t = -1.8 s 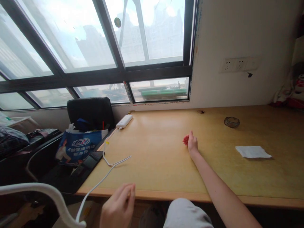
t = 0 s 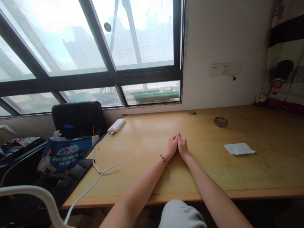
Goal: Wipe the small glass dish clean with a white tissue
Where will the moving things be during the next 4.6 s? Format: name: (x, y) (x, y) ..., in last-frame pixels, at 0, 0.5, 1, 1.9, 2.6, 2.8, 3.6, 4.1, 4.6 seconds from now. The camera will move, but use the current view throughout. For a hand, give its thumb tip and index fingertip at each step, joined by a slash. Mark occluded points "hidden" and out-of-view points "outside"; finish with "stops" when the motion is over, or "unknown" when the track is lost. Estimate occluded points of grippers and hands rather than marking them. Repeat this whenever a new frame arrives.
right hand: (178, 134)/(174, 142) (179, 134)/(174, 142) (182, 132)/(178, 141) stops

